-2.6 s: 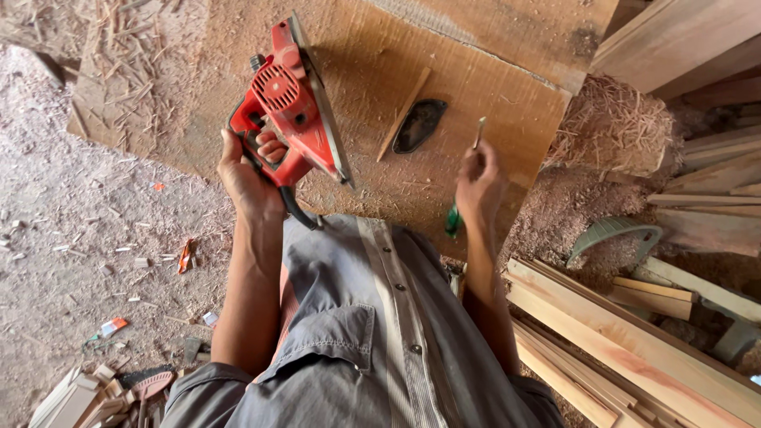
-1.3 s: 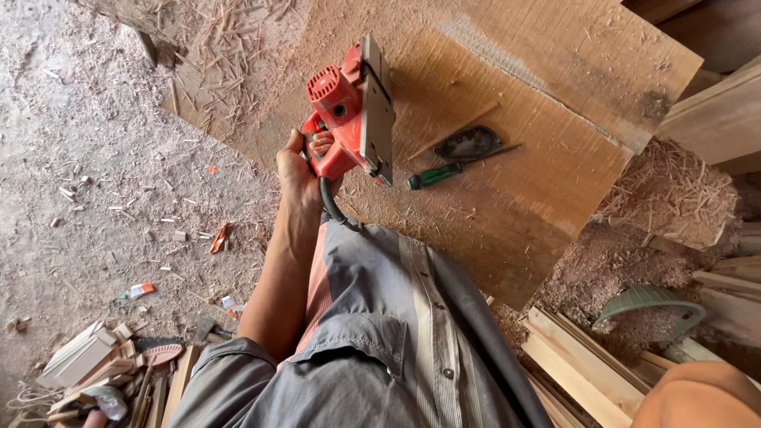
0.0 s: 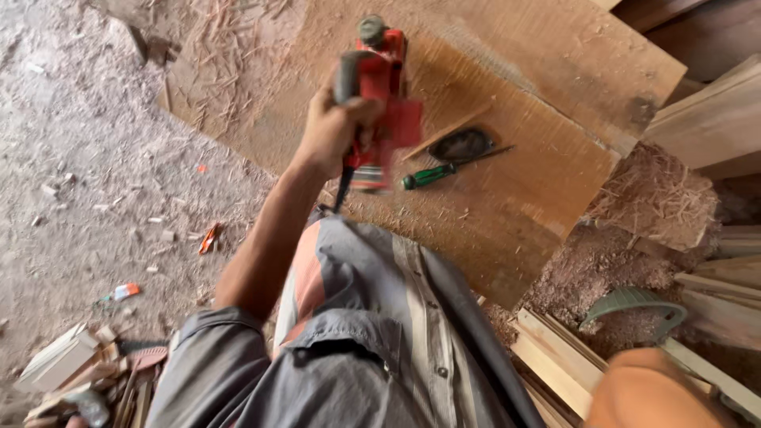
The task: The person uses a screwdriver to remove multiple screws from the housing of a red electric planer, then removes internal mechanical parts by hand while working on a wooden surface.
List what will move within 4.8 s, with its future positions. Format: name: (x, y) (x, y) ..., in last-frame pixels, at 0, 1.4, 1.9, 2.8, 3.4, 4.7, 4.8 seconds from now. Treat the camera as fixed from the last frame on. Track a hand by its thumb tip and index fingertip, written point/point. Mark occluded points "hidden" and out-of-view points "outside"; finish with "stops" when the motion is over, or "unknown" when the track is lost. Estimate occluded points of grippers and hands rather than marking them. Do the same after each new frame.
red electric planer: (375, 105) (359, 128) (370, 117) (356, 86) stops
green-handled screwdriver: (446, 170) (473, 197) (476, 200) (453, 161) (444, 128) (434, 111) (437, 107)
metal side plate with rotor and cutter drum: hidden (370, 130) (382, 110) (334, 105) (339, 108) stops
left hand: (367, 108)/(355, 83) (337, 188)/(342, 175) (333, 115)/(330, 111) (326, 52)/(333, 58) (335, 55)/(337, 59) stops
right hand: (571, 213)/(569, 222) (466, 219)/(466, 213) (466, 214)/(469, 208) (441, 189)/(454, 173) (437, 158)/(451, 143) (432, 138)/(449, 138) (441, 132)/(450, 133)

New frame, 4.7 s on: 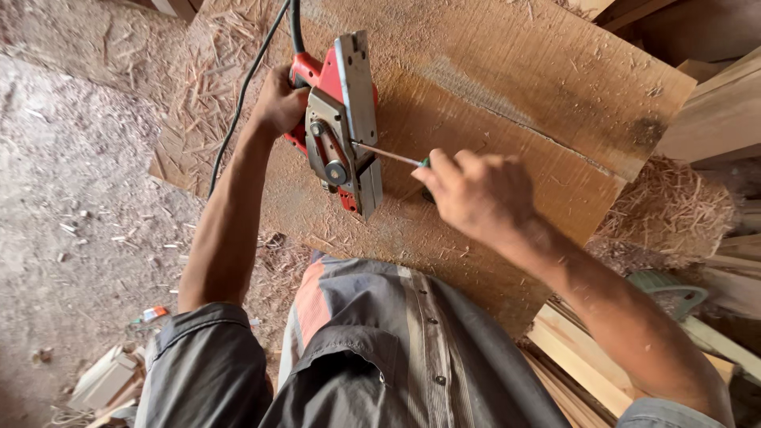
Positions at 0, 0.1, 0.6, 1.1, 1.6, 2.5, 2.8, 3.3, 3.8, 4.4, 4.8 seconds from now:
red electric planer: (341, 122) (339, 123) (340, 128) (346, 118) (337, 150) stops
green-handled screwdriver: (416, 163) (420, 157) (412, 161) (409, 158) (444, 189) (523, 261) (525, 253) (533, 247) (531, 244) (456, 240) (456, 240)
metal side plate with rotor and cutter drum: (329, 145) (330, 144) (324, 149) (324, 136) (283, 172) (449, 155) (449, 155) (449, 155) (449, 155) (448, 174) (450, 164)
left hand: (315, 91)/(322, 87) (315, 91)/(321, 87) (305, 93)/(307, 71) (341, 141)/(304, 123) (291, 172)/(245, 138) (428, 233)/(430, 229) (359, 241)/(357, 239) (357, 266)/(363, 267) (406, 160)/(402, 157) (391, 118)/(396, 119) (371, 188)/(377, 190)
right hand: (421, 177)/(441, 171) (430, 169)/(442, 165) (412, 170)/(419, 159) (410, 164)/(417, 150) (445, 199)/(444, 191) (517, 273)/(508, 269) (518, 265)/(513, 262) (520, 259)/(535, 260) (492, 238)/(487, 232) (448, 197)/(437, 201) (479, 168)/(478, 163)

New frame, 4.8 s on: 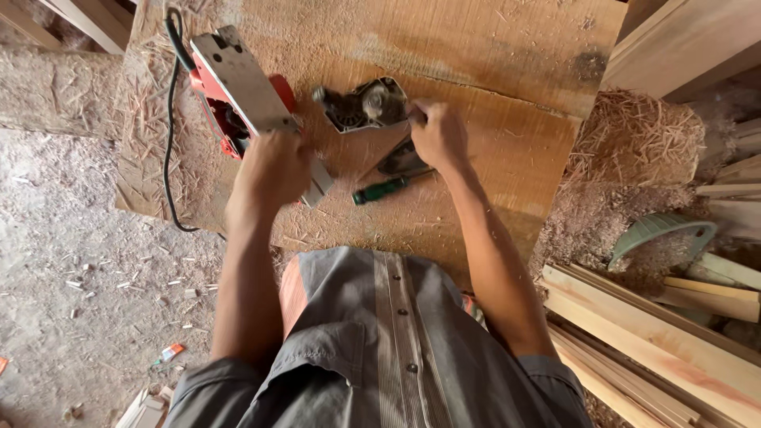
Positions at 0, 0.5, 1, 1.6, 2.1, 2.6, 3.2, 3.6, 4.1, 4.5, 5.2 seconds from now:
left hand: (303, 150)/(311, 153) (331, 194)/(325, 187) (324, 197)/(319, 186) (357, 151)/(353, 143) (369, 174)/(368, 172) (374, 164)/(356, 136) (376, 165)/(361, 136) (378, 167)/(361, 136) stops
right hand: (412, 114)/(413, 111) (410, 112)/(408, 105) (477, 113)/(469, 96) (471, 147)/(473, 146) (412, 125)/(411, 115) (395, 83)/(382, 96) (454, 102)/(445, 68) (454, 96)/(433, 84) (458, 107)/(439, 90) (402, 110)/(372, 66) (412, 90)/(388, 71)

